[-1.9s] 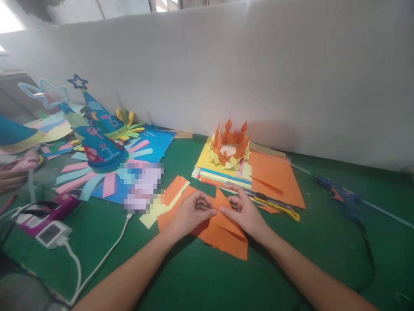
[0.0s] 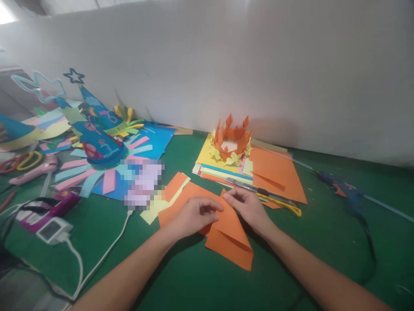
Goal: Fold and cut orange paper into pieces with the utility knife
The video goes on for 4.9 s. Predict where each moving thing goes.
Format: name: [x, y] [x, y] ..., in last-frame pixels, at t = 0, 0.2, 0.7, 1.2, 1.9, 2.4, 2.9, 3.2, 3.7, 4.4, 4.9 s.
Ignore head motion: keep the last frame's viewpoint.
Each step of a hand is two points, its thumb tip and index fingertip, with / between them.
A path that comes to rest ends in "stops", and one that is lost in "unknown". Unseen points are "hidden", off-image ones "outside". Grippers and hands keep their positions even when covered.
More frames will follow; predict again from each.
orange paper sheet folded into a triangle: [230, 232] [229, 234] [230, 239] [229, 238] [229, 240] [222, 226] [212, 218] stops
left hand: [217, 217]/[222, 212] [217, 218]/[224, 209] [218, 221]/[225, 213] [223, 217]/[225, 215] [221, 220]/[226, 214] [211, 210]/[216, 201] [205, 202]/[207, 203] [204, 203]/[207, 207] [204, 226]/[206, 207] [203, 229]/[207, 205] [203, 231]/[206, 205]
right hand: [223, 195]/[226, 202] [224, 194]/[224, 200] [224, 195]/[226, 201] [223, 195]/[226, 202] [225, 193]/[227, 200] [222, 199]/[219, 187] [219, 213]/[208, 211] [218, 213]/[210, 213] [215, 217]/[208, 214] stops

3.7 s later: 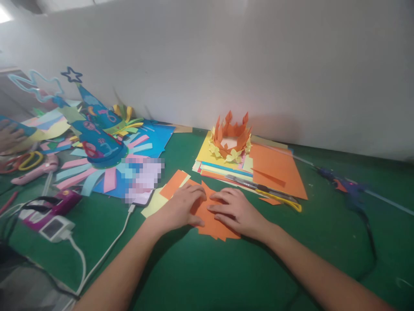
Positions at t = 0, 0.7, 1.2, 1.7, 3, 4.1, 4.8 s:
orange paper sheet folded into a triangle: [210, 214] [209, 215] [209, 215] [208, 214] [215, 212] [214, 206] [212, 207]
left hand: [205, 222]/[206, 204] [203, 226]/[207, 202] [203, 227]/[206, 202] [206, 208]/[207, 193] [204, 208]/[206, 192] [196, 187]/[201, 187] [203, 200]/[211, 204]
right hand: [216, 214]/[208, 211] [216, 216]/[206, 213] [216, 215]/[206, 213] [214, 216]/[207, 214] [234, 213]/[252, 224] [230, 219]/[224, 190] [224, 217]/[221, 222]

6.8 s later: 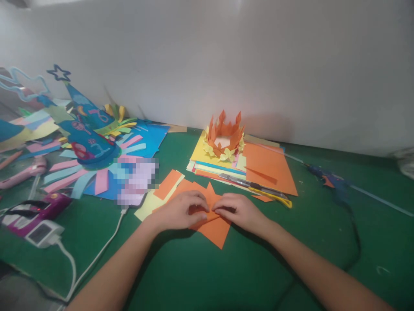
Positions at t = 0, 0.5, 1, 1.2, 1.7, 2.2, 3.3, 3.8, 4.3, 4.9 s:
yellow and black utility knife: [261, 190] [261, 190] [261, 190] [261, 190] [261, 190] [261, 190] [261, 190] [261, 190] [270, 195] [245, 192]
left hand: [204, 215]/[209, 215] [200, 210]/[207, 215] [200, 209]/[208, 216] [200, 209]/[208, 217] [200, 209]/[207, 218] [202, 210]/[209, 218] [197, 214]/[210, 221] [201, 211]/[213, 218] [207, 229]/[211, 218] [208, 224]/[211, 214]
right hand: [216, 210]/[213, 213] [216, 209]/[212, 213] [218, 209]/[214, 211] [218, 209]/[215, 212] [217, 213]/[216, 217] [216, 221]/[207, 221] [203, 241]/[192, 230] [217, 220]/[221, 228] [234, 197]/[234, 203] [246, 194]/[234, 186]

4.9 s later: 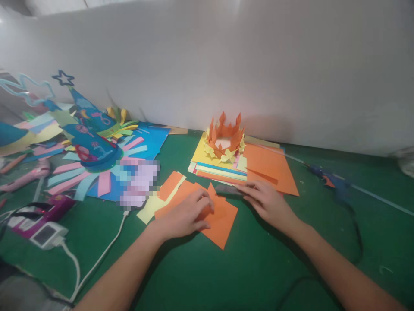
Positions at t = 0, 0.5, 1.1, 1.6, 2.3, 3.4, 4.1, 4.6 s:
orange paper sheet folded into a triangle: [216, 205] [215, 205] [214, 205] [214, 207] [214, 208] [224, 209] stops
yellow and black utility knife: [246, 193] [253, 207] [254, 207] [254, 209] [255, 217] [260, 217] [256, 222] [252, 224]
left hand: [209, 225]/[213, 215] [213, 230]/[209, 219] [205, 207]/[209, 216] [202, 205]/[208, 215] [205, 207]/[212, 216] [215, 217]/[224, 216] [214, 217]/[224, 216] [211, 213]/[226, 216]
right hand: [247, 195]/[235, 187] [243, 208]/[227, 205] [243, 209]/[227, 210] [246, 210]/[229, 212] [242, 220]/[228, 218] [253, 223]/[236, 219] [244, 227]/[230, 224] [243, 229]/[228, 226]

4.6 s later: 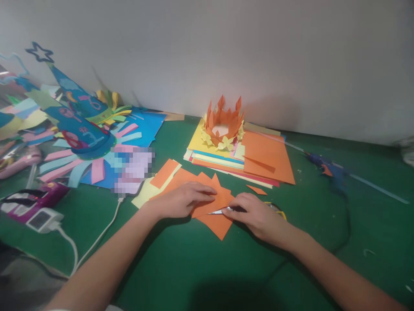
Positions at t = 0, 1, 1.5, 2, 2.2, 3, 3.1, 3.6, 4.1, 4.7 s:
orange paper sheet folded into a triangle: [219, 197] [218, 197] [218, 195] [217, 196] [217, 196] [215, 192] [215, 192] [216, 194] [250, 190] [262, 166]
yellow and black utility knife: [246, 211] [237, 214] [235, 214] [235, 215] [233, 216] [248, 182] [252, 186] [266, 194] stops
orange paper offcut strip: hidden hidden hidden hidden hidden hidden hidden hidden [181, 164] [169, 165]
left hand: [205, 200]/[220, 203] [205, 200]/[220, 200] [206, 200]/[220, 200] [195, 210]/[213, 209] [194, 208]/[214, 210] [206, 211]/[214, 200] [204, 208]/[215, 200] [202, 197]/[209, 195] [174, 167]/[176, 162] [167, 168]/[173, 169]
right hand: [236, 215]/[222, 212] [227, 218]/[213, 214] [224, 219]/[210, 214] [225, 219]/[211, 214] [227, 221]/[213, 215] [251, 189]/[241, 179] [247, 190]/[239, 181] [230, 207]/[225, 202] [268, 186]/[274, 185] [285, 167]/[288, 156]

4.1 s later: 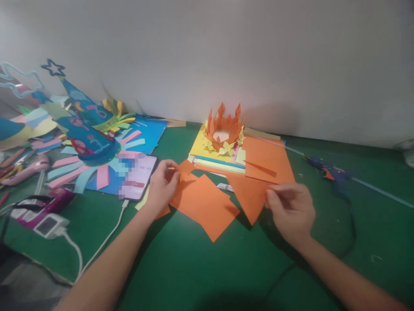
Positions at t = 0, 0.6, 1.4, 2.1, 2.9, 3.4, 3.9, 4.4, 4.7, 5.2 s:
orange paper sheet folded into a triangle: [251, 195] [263, 171] stops
rectangular orange paper sheet: [208, 207] [208, 207] [210, 210] [211, 205] [218, 203] [218, 201] [215, 223] [227, 198] [231, 214] [228, 217]
orange paper offcut strip: [184, 169] [171, 170] [167, 178] stops
left hand: [176, 173]/[178, 167] [170, 174]/[176, 174] [209, 209]/[210, 184] [196, 187]/[198, 190] [202, 187]/[199, 176] [194, 198]/[199, 178] [216, 211]/[221, 215] [213, 195]/[217, 191] [221, 203]/[212, 188] [223, 199]/[217, 202]
right hand: [269, 191]/[274, 189] [285, 171]/[287, 160] [229, 230]/[215, 212] [230, 221]/[219, 203] [238, 204]/[237, 192] [242, 207]/[238, 208] [236, 218]/[233, 222] [249, 197]/[247, 176] [246, 197]/[245, 192] [228, 231]/[220, 207]

